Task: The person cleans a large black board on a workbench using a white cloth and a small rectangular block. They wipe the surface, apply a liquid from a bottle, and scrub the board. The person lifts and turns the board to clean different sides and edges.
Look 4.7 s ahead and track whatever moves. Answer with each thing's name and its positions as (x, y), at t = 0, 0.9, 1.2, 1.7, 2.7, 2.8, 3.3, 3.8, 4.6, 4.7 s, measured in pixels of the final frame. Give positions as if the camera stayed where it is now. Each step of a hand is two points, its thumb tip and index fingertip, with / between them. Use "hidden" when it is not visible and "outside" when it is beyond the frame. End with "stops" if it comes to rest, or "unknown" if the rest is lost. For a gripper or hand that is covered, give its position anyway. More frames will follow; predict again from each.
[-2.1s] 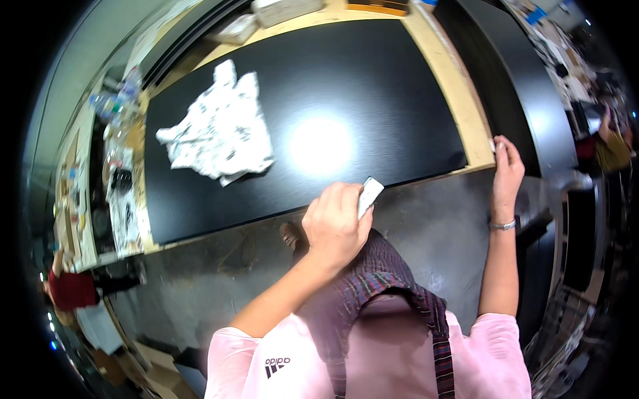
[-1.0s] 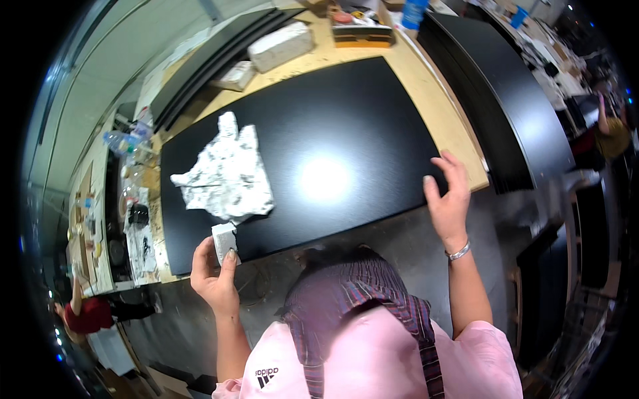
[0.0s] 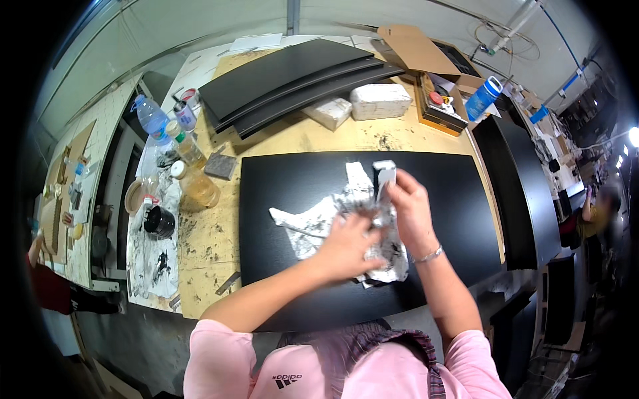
stained white cloth: (339, 227) (299, 250) (295, 254) (282, 253) (297, 250) (338, 246) (365, 238) (365, 238) (338, 256) (340, 255)
small rectangular sanding block: (384, 180) (366, 138) (356, 144) (472, 153) (516, 278) (522, 263) (444, 250) (440, 224) (183, 258) (180, 259)
left hand: (381, 261)/(380, 232) (333, 295)/(338, 262) (319, 297)/(323, 265) (301, 300)/(296, 270) (307, 284)/(309, 251) (342, 277)/(346, 245) (491, 319)/(484, 315) (448, 281)/(457, 252) (190, 264)/(175, 263) (189, 264)/(173, 260)
right hand: (384, 185)/(378, 171) (362, 143)/(365, 143) (355, 151)/(357, 150) (467, 152)/(467, 150) (509, 286)/(511, 276) (508, 273)/(512, 261) (436, 252)/(434, 231) (432, 240)/(431, 216) (341, 278)/(331, 243) (344, 278)/(330, 251)

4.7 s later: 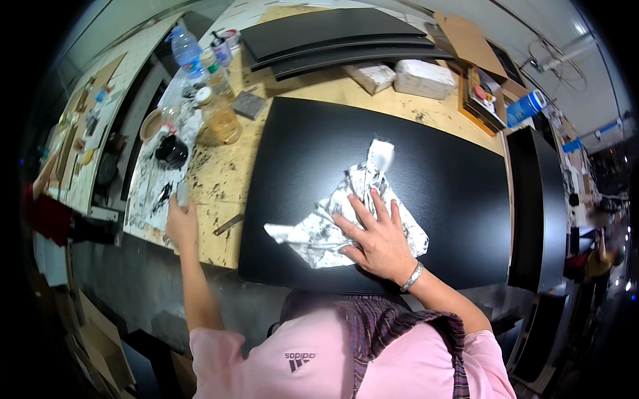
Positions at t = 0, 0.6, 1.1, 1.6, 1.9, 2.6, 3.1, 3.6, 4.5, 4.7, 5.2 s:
stained white cloth: (354, 217) (375, 215) (418, 156) (406, 159) (190, 197) (376, 300) (389, 286) (469, 279) (529, 241) (527, 241) (523, 233)
large black board: (379, 195) (379, 195) (396, 214) (386, 211) (391, 210) (454, 166) (470, 197) (522, 228) (550, 227) (550, 225) (552, 220)
left hand: (191, 201)/(176, 196) (378, 217)/(389, 182) (412, 152)/(416, 130) (392, 162)/(402, 143) (178, 210)/(171, 195) (355, 271)/(357, 261) (387, 267)/(400, 262) (472, 261)/(473, 254) (531, 228)/(526, 227) (529, 229)/(523, 228) (524, 221)/(520, 214)
right hand: (352, 245)/(345, 211) (420, 270)/(438, 221) (427, 291)/(434, 266) (448, 295)/(448, 273) (449, 292)/(447, 275) (580, 235)/(597, 219) (566, 175)/(566, 174) (562, 223)/(559, 229) (558, 240)/(557, 246) (559, 241)/(555, 247) (560, 238)/(562, 240)

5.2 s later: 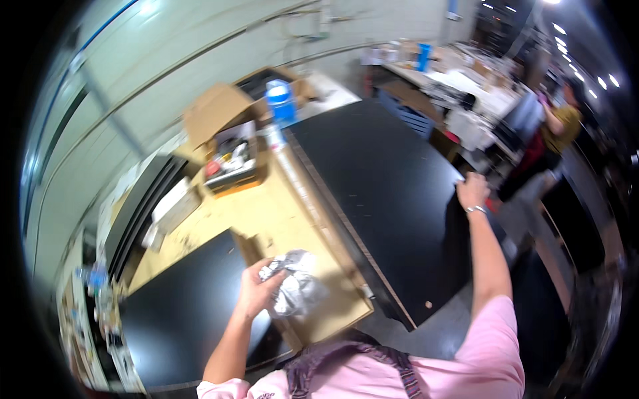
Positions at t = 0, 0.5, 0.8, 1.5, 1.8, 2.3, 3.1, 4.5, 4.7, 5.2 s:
stained white cloth: (293, 284) (238, 307) (194, 323) (124, 364) (192, 364) (174, 382) (158, 328) (142, 297) (179, 269) (213, 246)
large black board: (384, 199) (269, 246) stops
large black board: (190, 314) (190, 314) (190, 314) (202, 317) (202, 316) (199, 321) (198, 316) (192, 320) stops
left hand: (283, 271)/(282, 262) (263, 310)/(241, 288) (209, 322)/(192, 309) (117, 356)/(116, 354) (198, 374)/(184, 357) (174, 381)/(169, 374) (169, 334)/(156, 318) (151, 304)/(145, 291) (197, 284)/(189, 264) (220, 258)/(221, 242)
right hand: (459, 180)/(468, 177) (291, 237)/(284, 220) (291, 258)/(301, 247) (290, 264)/(309, 270) (290, 264)/(310, 271) (278, 270)/(300, 275) (281, 278)/(302, 281) (270, 288)/(299, 293) (266, 290)/(296, 295) (264, 290)/(293, 298)

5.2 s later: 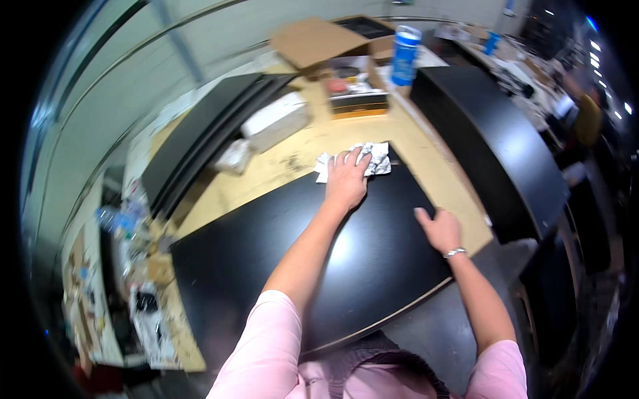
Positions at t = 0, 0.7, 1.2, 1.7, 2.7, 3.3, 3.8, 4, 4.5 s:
stained white cloth: (354, 162) (176, 318) (219, 294) (185, 368) (239, 288) (240, 286) (239, 290) (241, 289) (235, 290)
small rectangular sanding block: (165, 329) (165, 329) (165, 329) (165, 329) (168, 319) (178, 250) (209, 359) (191, 337) (211, 382)
large black board: (315, 254) (296, 257) (250, 306) (250, 306) (257, 282) (273, 283) (281, 283) (284, 277) (276, 271)
left hand: (363, 177)/(369, 157) (170, 324)/(167, 313) (229, 296)/(214, 272) (181, 362)/(175, 358) (175, 323)/(171, 318) (178, 258)/(173, 246) (206, 357)/(203, 347) (190, 342)/(186, 330) (217, 388)/(206, 379)
right hand: (418, 211)/(436, 223) (429, 200)/(441, 192) (262, 280)/(255, 258) (278, 282)/(269, 266) (257, 306)/(247, 288) (256, 308)/(247, 290) (254, 308)/(246, 290) (255, 305)/(247, 287) (248, 304)/(241, 286)

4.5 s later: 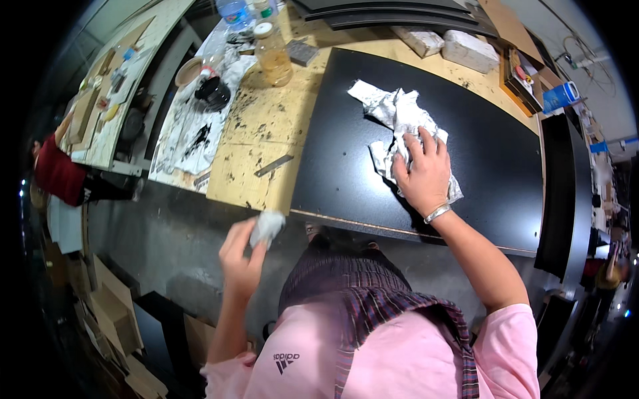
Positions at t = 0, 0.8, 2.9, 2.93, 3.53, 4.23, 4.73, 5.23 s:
stained white cloth: (404, 135) (407, 144) (232, 196) (241, 187) (346, 183) (344, 184) (373, 167) (381, 163)
small rectangular sanding block: (267, 228) (337, 225) (495, 219) (494, 217) (331, 40) (376, 54) (506, 107) (547, 137)
large black board: (419, 150) (434, 160) (434, 160) (434, 160) (434, 160) (434, 160) (440, 158) (449, 169)
left hand: (263, 241)/(259, 221) (336, 238)/(326, 228) (236, 199)/(227, 185) (247, 194)/(236, 179) (368, 206)/(372, 168) (361, 212)/(367, 173) (385, 191)/(390, 151) (390, 182)/(392, 148)
right hand: (399, 158)/(409, 136) (432, 153)/(436, 128) (497, 217)/(487, 204) (495, 215)/(485, 203) (329, 50)/(337, 48) (374, 66)/(382, 66) (501, 109)/(503, 112) (541, 136)/(542, 137)

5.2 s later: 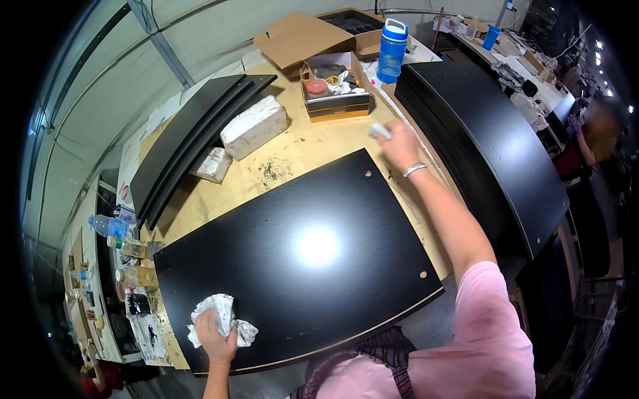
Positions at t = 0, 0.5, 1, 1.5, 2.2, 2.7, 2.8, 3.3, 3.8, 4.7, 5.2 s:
stained white cloth: (222, 319) (217, 318) (217, 315) (219, 314) (219, 314) (224, 318) (225, 320) (216, 324) (216, 324) (165, 274) (182, 218)
small rectangular sanding block: (379, 132) (374, 156) (424, 230) (451, 291) (328, 363) (374, 337) (327, 357) (195, 380) (168, 336) (158, 328) (158, 328)
large black board: (305, 259) (306, 259) (307, 260) (304, 256) (307, 258) (294, 264) (289, 270) (264, 285) stops
left hand: (234, 329)/(214, 310) (227, 326)/(207, 309) (223, 318)/(205, 302) (223, 314)/(206, 301) (223, 313)/(206, 301) (231, 317)/(214, 301) (233, 323)/(216, 298) (153, 333)/(147, 319) (177, 340)/(169, 331) (186, 349)/(182, 343) (184, 348)/(183, 343)
right hand: (377, 134)/(383, 132) (373, 162)/(371, 152) (425, 238)/(424, 223) (446, 291)/(455, 282) (328, 363)/(331, 353) (370, 332)/(381, 329) (326, 351)/(334, 348) (209, 383)/(202, 375) (192, 354)/(184, 337) (167, 281)/(159, 275) (186, 237)/(183, 221)

